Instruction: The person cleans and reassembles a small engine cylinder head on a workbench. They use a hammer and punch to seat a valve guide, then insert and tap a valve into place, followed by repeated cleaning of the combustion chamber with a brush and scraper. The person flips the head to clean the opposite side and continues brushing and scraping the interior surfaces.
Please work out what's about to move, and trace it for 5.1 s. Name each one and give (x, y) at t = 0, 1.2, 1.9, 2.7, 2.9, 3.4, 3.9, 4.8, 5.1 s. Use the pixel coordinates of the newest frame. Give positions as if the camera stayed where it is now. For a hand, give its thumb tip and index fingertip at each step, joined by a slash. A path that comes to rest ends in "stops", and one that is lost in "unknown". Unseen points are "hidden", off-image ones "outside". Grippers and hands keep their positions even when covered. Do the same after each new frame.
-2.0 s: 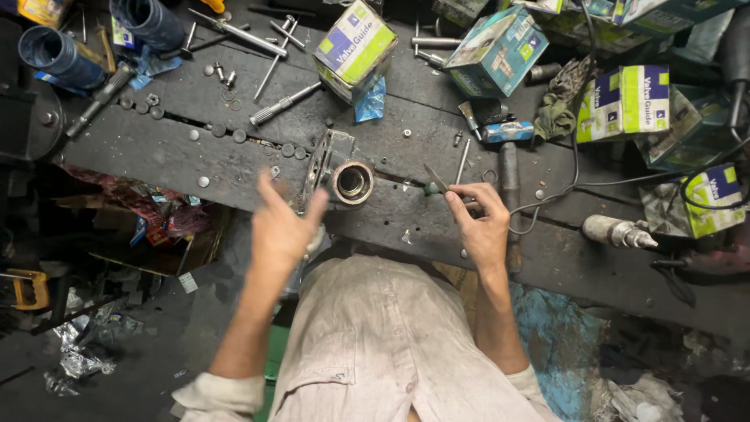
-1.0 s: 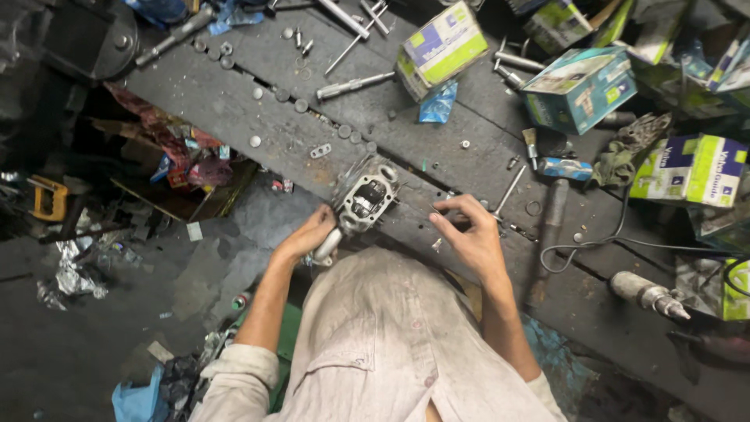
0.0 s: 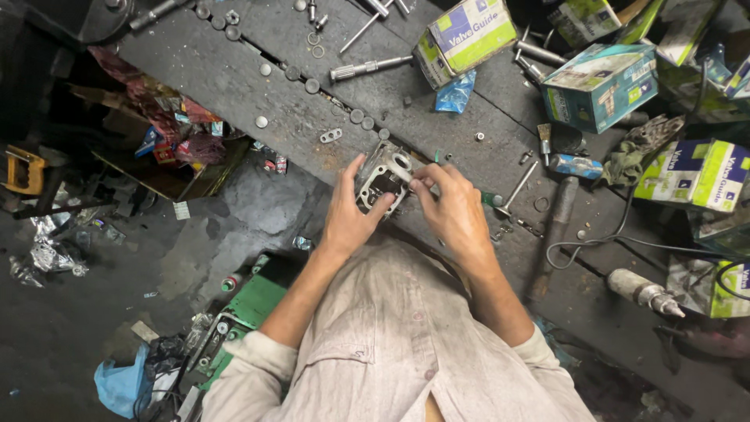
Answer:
small metal cylinder head with curved pipe: (384, 183) (409, 215) (409, 224) (423, 225) (429, 225) (438, 227) (442, 235) (453, 244) (455, 250)
thin flat scraper blade: (404, 177) (426, 230) (424, 239) (436, 236) (443, 235) (453, 239) (454, 248) (467, 257) (466, 257)
left hand: (391, 196)/(357, 155) (417, 221)/(390, 183) (420, 233)/(394, 194) (435, 232)/(409, 192) (440, 231)/(413, 193) (452, 236)/(423, 196) (454, 247)/(427, 205) (465, 250)/(439, 211) (469, 258)/(448, 213)
right hand: (411, 187)/(414, 179) (424, 235)/(433, 230) (425, 244)/(432, 239) (437, 246)/(443, 242) (445, 244)/(450, 241) (456, 250)/(460, 249) (457, 261)/(463, 257) (469, 267)/(473, 259) (470, 269)/(477, 265)

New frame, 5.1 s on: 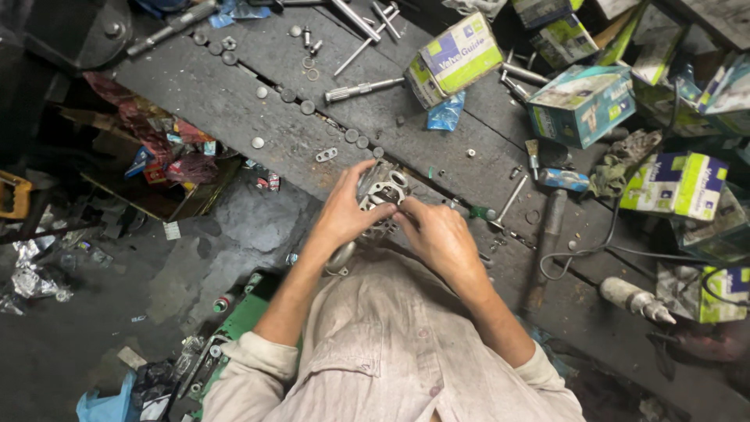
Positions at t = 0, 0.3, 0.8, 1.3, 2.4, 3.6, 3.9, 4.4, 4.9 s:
small metal cylinder head with curved pipe: (382, 196) (385, 204) (380, 204) (376, 208) (383, 205) (401, 195) (411, 204) (410, 202) (411, 213)
thin flat scraper blade: (394, 203) (401, 208) (396, 212) (395, 215) (450, 211) (457, 214) (428, 220) (479, 176) (432, 222)
left hand: (400, 206)/(375, 159) (405, 207)/(385, 166) (400, 208)/(376, 169) (398, 212)/(374, 169) (370, 208)/(350, 196) (409, 221)/(388, 170) (389, 226)/(422, 171) (407, 227)/(390, 165) (401, 223)/(399, 168)
right hand: (397, 214)/(407, 212) (404, 215)/(413, 209) (400, 216)/(409, 212) (398, 220)/(408, 217) (455, 227)/(452, 224) (458, 229)/(462, 220) (438, 234)/(446, 229) (483, 197)/(493, 190) (444, 246)/(441, 223)

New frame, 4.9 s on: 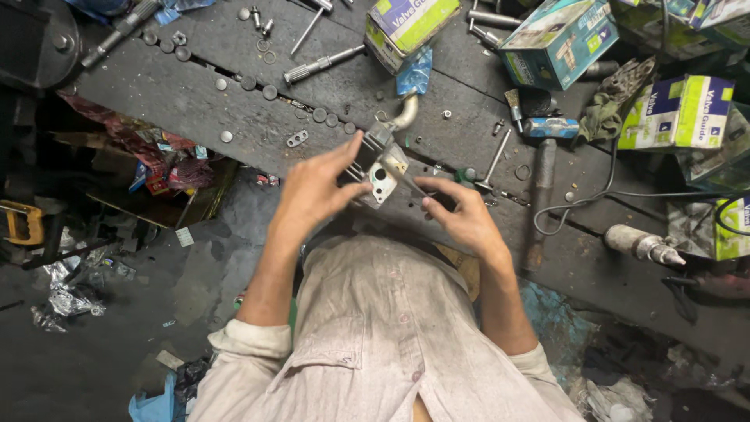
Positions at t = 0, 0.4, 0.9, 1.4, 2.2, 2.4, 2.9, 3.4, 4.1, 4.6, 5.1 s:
small metal cylinder head with curved pipe: (377, 171) (385, 177) (388, 183) (391, 197) (390, 196) (389, 199) (388, 213) (384, 197) (384, 199) (385, 203) (382, 197)
thin flat scraper blade: (407, 181) (400, 200) (402, 209) (406, 221) (403, 220) (403, 221) (404, 237) (401, 209) (390, 221) (391, 226) (392, 218)
left hand: (369, 183)/(357, 124) (409, 202)/(371, 136) (407, 214)/(378, 152) (408, 227)/(384, 174) (414, 226)/(381, 165) (414, 226)/(381, 176) (413, 240)/(382, 196) (410, 216)/(379, 174) (400, 226)/(376, 175) (404, 229)/(379, 184) (400, 221)/(377, 180)
right hand: (422, 204)/(416, 181) (421, 213)/(413, 196) (417, 218)/(427, 215) (420, 233)/(430, 229) (422, 234)/(429, 230) (421, 231)/(433, 226) (422, 248)/(433, 242) (412, 223)/(424, 223) (404, 231)/(416, 231) stops

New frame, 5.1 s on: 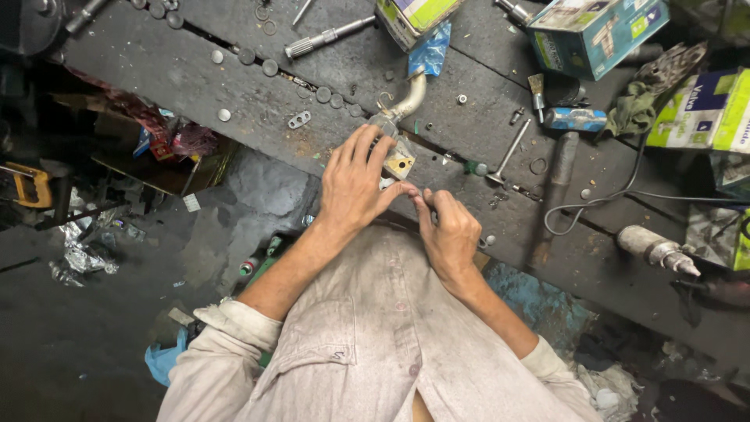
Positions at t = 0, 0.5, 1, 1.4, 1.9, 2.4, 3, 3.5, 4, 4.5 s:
small metal cylinder head with curved pipe: (393, 159) (401, 146) (402, 146) (399, 153) (402, 147) (410, 149) (405, 163) (400, 176) (398, 174) (404, 173)
thin flat scraper blade: (402, 183) (410, 166) (408, 167) (405, 175) (409, 167) (419, 170) (412, 184) (406, 196) (412, 184) (414, 196)
left hand: (410, 186)/(388, 140) (422, 175)/(394, 116) (417, 176)/(396, 124) (415, 183)/(394, 138) (420, 174)/(397, 130) (430, 178)/(401, 126) (426, 191)/(394, 139) (417, 203)/(389, 159) (419, 189)/(389, 161) (425, 202)/(394, 148)
right hand: (417, 199)/(430, 203) (426, 183)/(438, 182) (418, 183)/(432, 183) (418, 191)/(430, 192) (421, 184)/(436, 187) (432, 184)/(443, 184) (428, 199)/(440, 198) (421, 212)/(435, 212) (420, 201)/(433, 204) (432, 210)/(443, 207)

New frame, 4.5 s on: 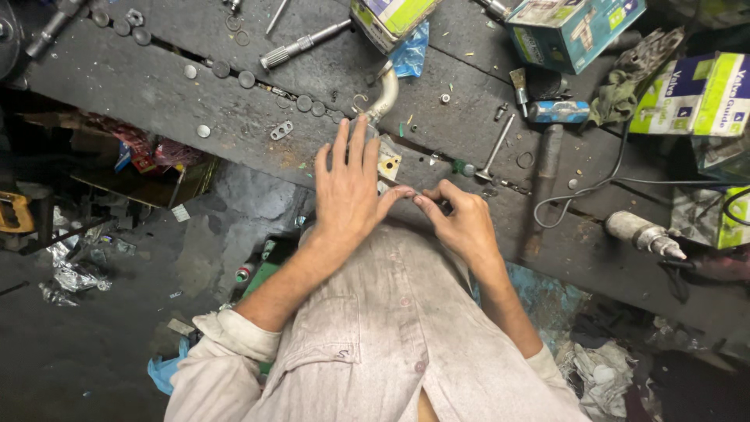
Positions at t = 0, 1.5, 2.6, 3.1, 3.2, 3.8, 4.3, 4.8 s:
small metal cylinder head with curved pipe: (384, 163) (367, 163) (365, 158) (362, 153) (364, 154) (371, 151) (376, 151) (379, 150)
thin flat scraper blade: (397, 186) (380, 187) (473, 168) hidden hidden hidden hidden hidden
steel engine valve: (498, 145) (498, 145) (498, 145) (546, 150) (491, 132) (439, 149) (522, 180) (423, 165)
left hand: (409, 193)/(371, 136) (392, 191)/(367, 128) (345, 128)/(350, 115) (342, 121)/(348, 111) (343, 120)/(350, 111) (353, 115)/(360, 108) (359, 114)/(365, 109) (362, 112)/(370, 108)
right hand: (418, 201)/(429, 197) (404, 198)/(417, 196) (474, 173)/(480, 158) (560, 135)/(521, 131) (477, 117)/(458, 131) (440, 146)/(433, 142) (493, 153)/(469, 139) (431, 151)/(430, 155)

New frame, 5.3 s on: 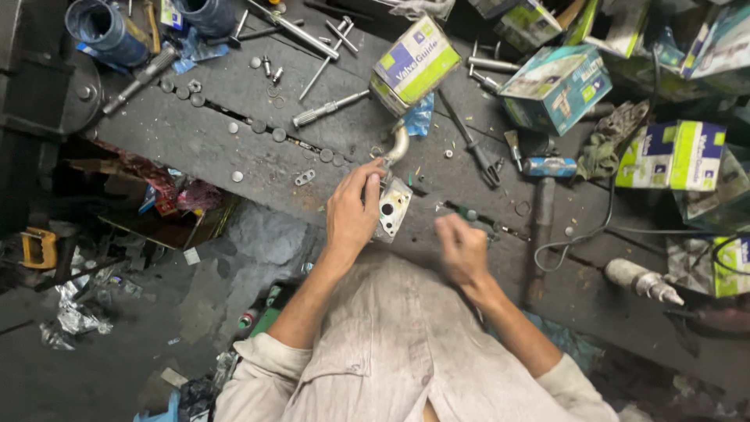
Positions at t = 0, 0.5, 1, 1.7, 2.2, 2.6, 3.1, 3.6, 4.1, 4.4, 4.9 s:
steel engine valve: (445, 215) (503, 222) (421, 211) (439, 216) (421, 212) (439, 214) (427, 214) (427, 204) (405, 204) (411, 202) (441, 199)
right hand: (440, 207)/(437, 215) (451, 208)/(444, 210) (429, 208)/(425, 203) (422, 212)/(418, 209) (428, 210)/(423, 207) (432, 209)/(426, 204) (430, 211)/(425, 205) (423, 213)/(423, 199) (420, 206)/(421, 201) (428, 206)/(423, 198) (430, 204)/(429, 192)

